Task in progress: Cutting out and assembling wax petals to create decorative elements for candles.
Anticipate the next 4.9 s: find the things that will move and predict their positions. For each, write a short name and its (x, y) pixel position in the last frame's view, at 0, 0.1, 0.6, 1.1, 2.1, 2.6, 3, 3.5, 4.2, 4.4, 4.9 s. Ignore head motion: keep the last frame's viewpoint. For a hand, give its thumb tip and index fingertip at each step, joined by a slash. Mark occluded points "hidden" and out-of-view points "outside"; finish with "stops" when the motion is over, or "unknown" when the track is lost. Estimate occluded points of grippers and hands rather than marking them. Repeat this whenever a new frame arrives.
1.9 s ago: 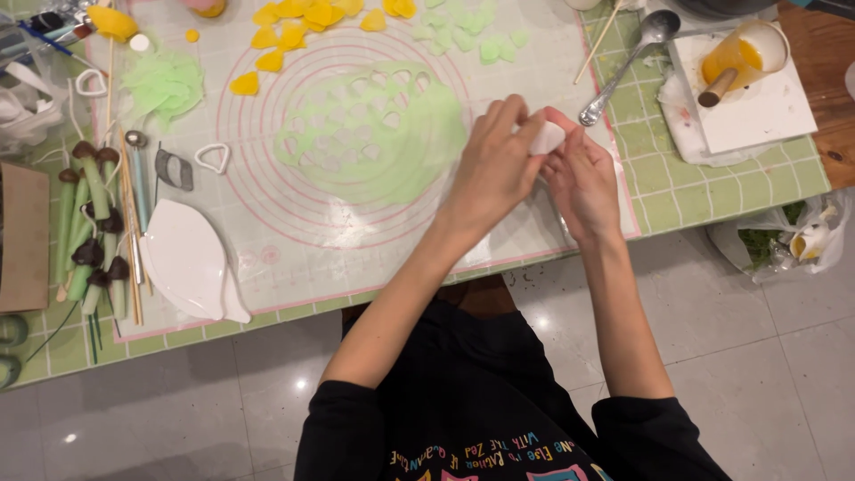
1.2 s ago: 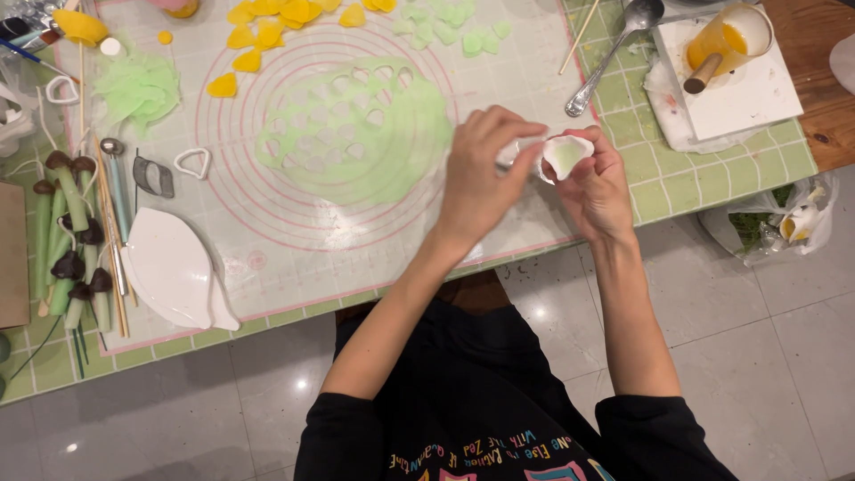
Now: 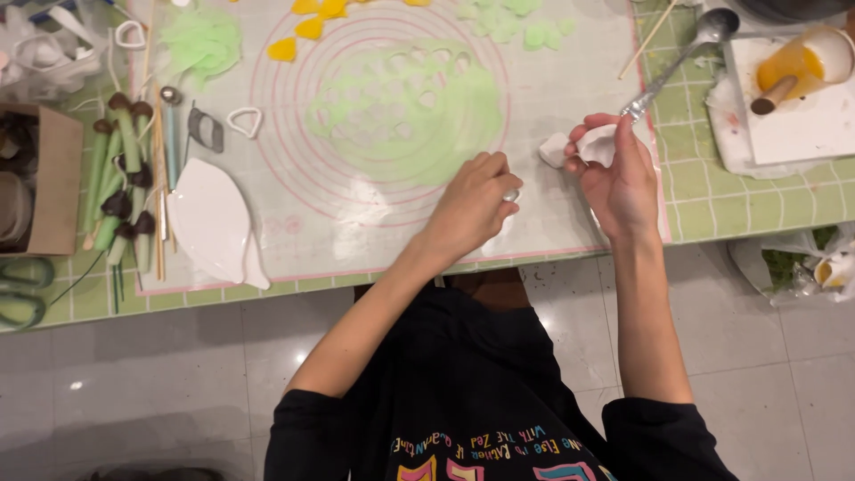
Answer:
white petal mold, concave half: (597, 144) (577, 148) (479, 132) hidden hidden (464, 119) hidden hidden hidden hidden (503, 128)
small white petal cutter: (510, 195) (508, 191) (418, 123) (414, 120) (417, 118) (423, 116) hidden hidden hidden (419, 114) (448, 104)
left hand: (512, 211)/(515, 190) (507, 205)/(517, 185) (419, 135)/(417, 89) (420, 132)/(413, 114) (422, 132)/(408, 119) (422, 127)/(416, 114) (447, 136)/(431, 102) (422, 135)/(437, 100) (421, 130)/(432, 112) (419, 128)/(421, 106) (444, 100)/(446, 83)
right hand: (632, 119)/(590, 121) (595, 121)/(568, 128) (447, 137)/(441, 115) (426, 126)/(426, 119) (425, 128)/(430, 122) (443, 129)/(429, 112) (442, 146)/(440, 108) (438, 151)/(439, 110) (437, 151)/(436, 109) (437, 152)/(437, 109) (457, 127)/(452, 82)

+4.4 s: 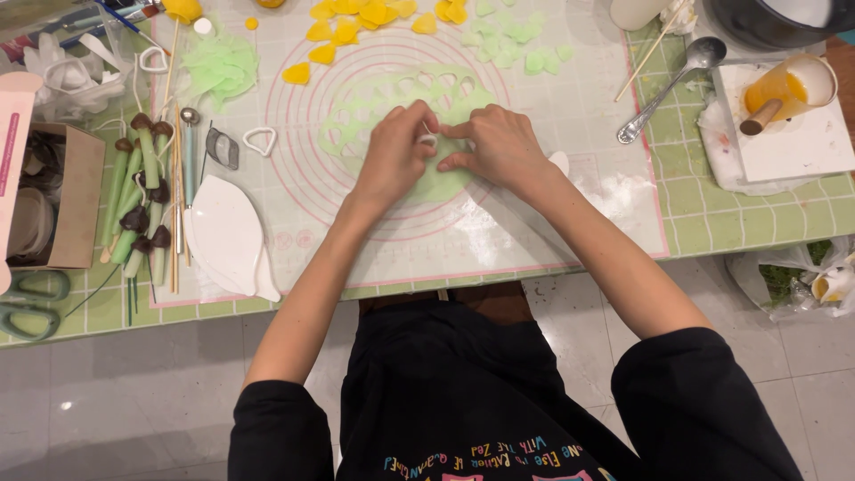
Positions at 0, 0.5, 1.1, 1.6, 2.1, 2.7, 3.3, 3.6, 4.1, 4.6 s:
white petal mold, convex half: (558, 163) (558, 163) (558, 163) (558, 163) (558, 163) (558, 163) (558, 163) (558, 163) (558, 163) (567, 138)
white petal mold, concave half: hidden (508, 151) (555, 171) (559, 167) (568, 174) (563, 179) (555, 159) (549, 161) (590, 154) (611, 153)
small white petal cutter: (427, 136) (456, 128) (505, 167) (505, 166) (516, 164) (497, 202) stops
pale green wax petal: hidden (456, 127) (505, 169) (532, 153) (556, 139) (552, 141) (557, 164) (548, 165) (590, 154) (610, 154)
left hand: (427, 149)/(429, 129) (451, 124)/(454, 108) (502, 165)/(508, 156) (504, 161)/(494, 156) (505, 161)/(510, 153) (541, 152)/(536, 152) (544, 166)/(536, 164) (535, 157)/(524, 157) (569, 135)/(565, 126) (574, 158)/(576, 116)
right hand: (444, 172)/(444, 131) (464, 149)/(460, 108) (510, 174)/(510, 151) (519, 165)/(513, 153) (570, 144)/(557, 147) (575, 147)/(557, 155) (577, 149)/(545, 131) (563, 154)/(546, 134) (609, 154)/(594, 133) (632, 156)/(617, 131)

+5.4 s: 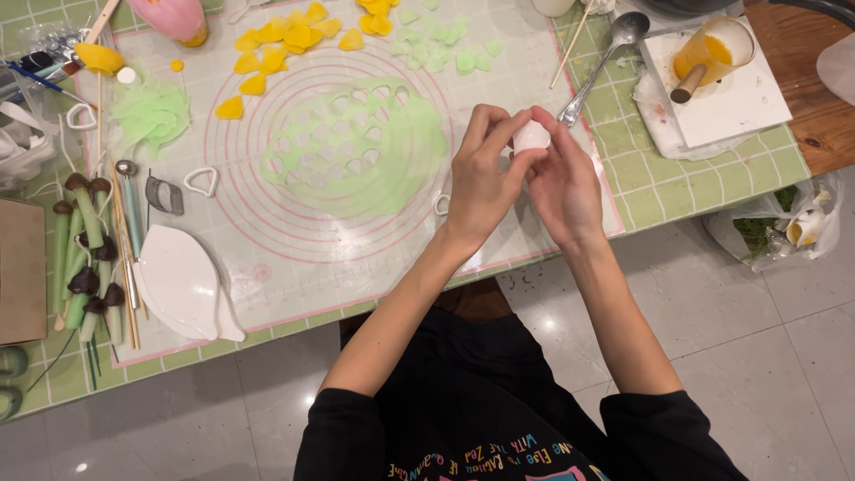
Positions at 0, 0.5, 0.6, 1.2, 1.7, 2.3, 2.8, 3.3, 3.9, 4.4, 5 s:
white petal mold, convex half: (530, 136) (529, 136) (528, 139) (517, 135) (508, 136) (512, 134) (528, 141) (519, 170) (509, 201) stops
white petal mold, concave half: (538, 145) (528, 149) (527, 151) hidden hidden hidden hidden (560, 151) (555, 151) (546, 149) (525, 146)
small white petal cutter: (442, 204) (442, 204) (442, 204) (442, 204) (442, 204) (442, 204) (442, 204) (442, 204) (442, 204) (442, 204) (409, 161)
left hand: (541, 155)/(527, 112) (525, 158)/(509, 93) (530, 161)/(528, 113) (519, 144)/(522, 123) (513, 145)/(511, 125) (517, 140)/(513, 125) (530, 154)/(536, 121) (519, 146)/(518, 131) (540, 153)/(535, 146) (434, 56)/(429, 37) (427, 185)/(419, 150)
right hand: (566, 130)/(533, 112) (535, 154)/(536, 119) (535, 152)/(533, 122) (528, 144)/(524, 122) (526, 142)/(516, 124) (529, 141)/(520, 121) (550, 140)/(530, 121) (589, 147)/(556, 134) (577, 149)/(551, 132) (573, 143)/(550, 123) (516, 127)/(506, 126)

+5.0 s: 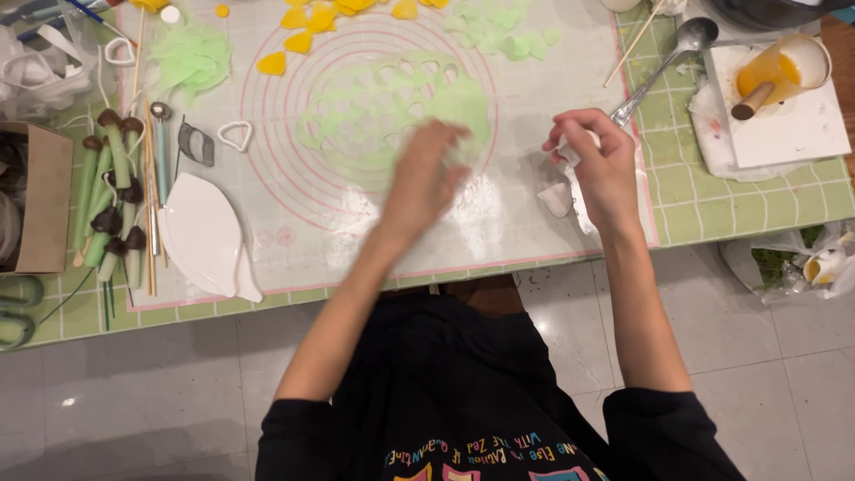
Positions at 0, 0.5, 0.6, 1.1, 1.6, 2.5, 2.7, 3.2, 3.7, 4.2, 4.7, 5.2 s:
white petal mold, concave half: (574, 146) (490, 108) (486, 107) hidden hidden (476, 95) (473, 97) hidden hidden hidden (493, 96) (519, 128)
small white petal cutter: (454, 147) (434, 106) (436, 107) (435, 105) (436, 109) (430, 104) (429, 102) (432, 103) (431, 105) (430, 109) (436, 82) (471, 112)
left hand: (467, 173)/(466, 136) (441, 119)/(445, 69) (443, 122)/(445, 70) (414, 115)/(432, 101) (428, 111)/(429, 114) (434, 115)/(419, 101) (434, 115)/(425, 97) (429, 116)/(431, 97) (430, 119)/(437, 87) (424, 116)/(440, 95) (435, 85)/(437, 65) (466, 111)/(467, 95)
right hand: (569, 124)/(557, 122) (460, 112)/(455, 94) (456, 110)/(449, 93) (444, 117)/(443, 96) (445, 121)/(446, 106) (455, 110)/(441, 83) (447, 121)/(436, 84) (443, 129)/(436, 86) (443, 126)/(437, 86) (441, 127)/(443, 96) (454, 104)/(447, 56) (481, 122)/(475, 94)

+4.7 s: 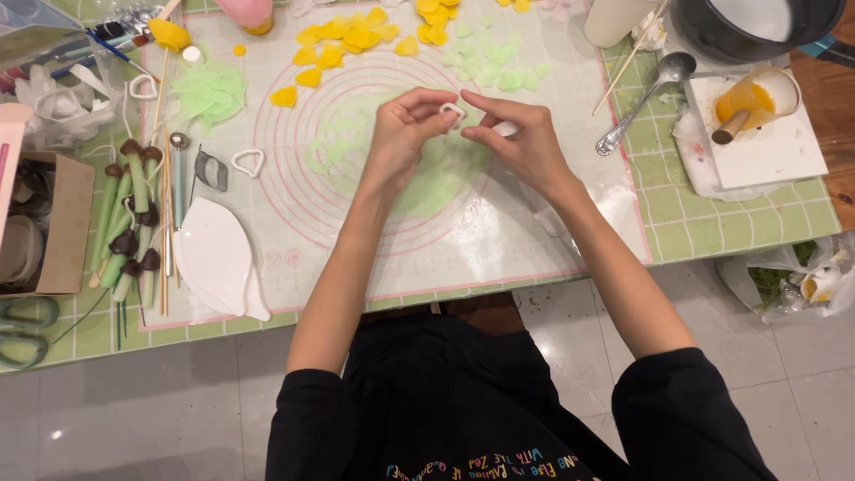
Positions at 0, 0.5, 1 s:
white petal mold, concave half: (505, 128) (529, 157) (538, 166)
small white petal cutter: (452, 115) (486, 143) (492, 157)
left hand: (450, 117)/(452, 100) (480, 141)/(481, 127) (490, 152)/(488, 146)
right hand: (468, 135)/(463, 92) (493, 152)/(488, 126) (498, 163)/(494, 144)

